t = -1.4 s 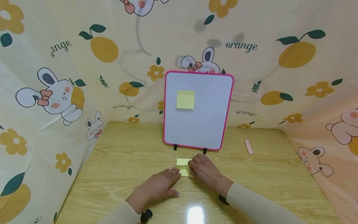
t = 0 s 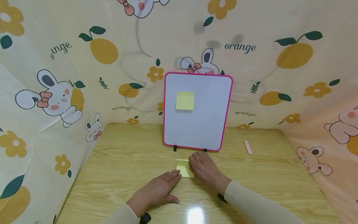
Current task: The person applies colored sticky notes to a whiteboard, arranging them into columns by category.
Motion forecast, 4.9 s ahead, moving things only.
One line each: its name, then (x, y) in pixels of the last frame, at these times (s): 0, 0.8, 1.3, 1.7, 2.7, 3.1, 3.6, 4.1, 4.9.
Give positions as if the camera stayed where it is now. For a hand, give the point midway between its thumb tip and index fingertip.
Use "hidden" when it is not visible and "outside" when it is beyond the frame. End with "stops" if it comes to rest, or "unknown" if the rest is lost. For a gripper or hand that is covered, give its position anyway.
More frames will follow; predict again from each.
yellow sticky note: (185, 161) (185, 159) (185, 157) (186, 156) (188, 148) (190, 142) (185, 126) (181, 119) (182, 117)
right hand: (196, 162) (196, 157) (196, 154) (196, 153) (200, 149) (200, 144) (194, 129) (191, 121) (190, 120)

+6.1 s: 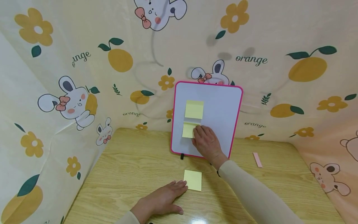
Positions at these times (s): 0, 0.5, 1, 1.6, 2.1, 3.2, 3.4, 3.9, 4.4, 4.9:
left hand: (189, 198) (189, 199) (190, 196) (187, 164) (195, 138) (189, 134) (189, 133) (188, 133) (195, 135) (189, 134)

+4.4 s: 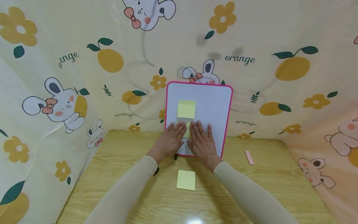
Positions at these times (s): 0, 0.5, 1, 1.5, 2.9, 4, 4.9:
yellow sticky note pad: (186, 180) (186, 180) (186, 180) (186, 180) (186, 180) (187, 179) (182, 172)
left hand: (188, 135) (182, 134) (183, 135) (182, 141) (179, 146) (191, 187) (186, 187)
right hand: (193, 134) (188, 134) (191, 135) (191, 144) (194, 150) (200, 183) (191, 182)

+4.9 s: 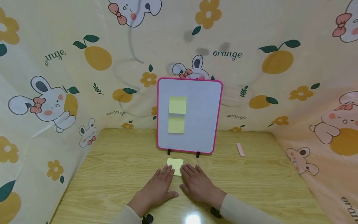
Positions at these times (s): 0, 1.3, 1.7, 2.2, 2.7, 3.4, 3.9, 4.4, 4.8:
yellow sticky note pad: (175, 167) hidden (169, 163) stops
narrow pink sticky note pad: (241, 149) (241, 149) (241, 149) (241, 149) (239, 147) (240, 149) (231, 155) (215, 161) (204, 164)
right hand: (184, 176) (184, 171) (211, 166) (242, 156) (240, 155) (239, 158) (231, 166) (216, 171) (205, 176)

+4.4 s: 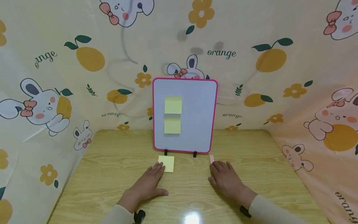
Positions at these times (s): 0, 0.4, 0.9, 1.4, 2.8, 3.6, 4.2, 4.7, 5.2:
narrow pink sticky note pad: (212, 160) (200, 163) (195, 166) (194, 166) (193, 168) stops
left hand: (170, 179) (169, 178) (169, 178) (170, 178) (194, 174) (194, 175) unknown
right hand: (213, 171) (202, 175) (196, 178) (195, 178) (198, 175) stops

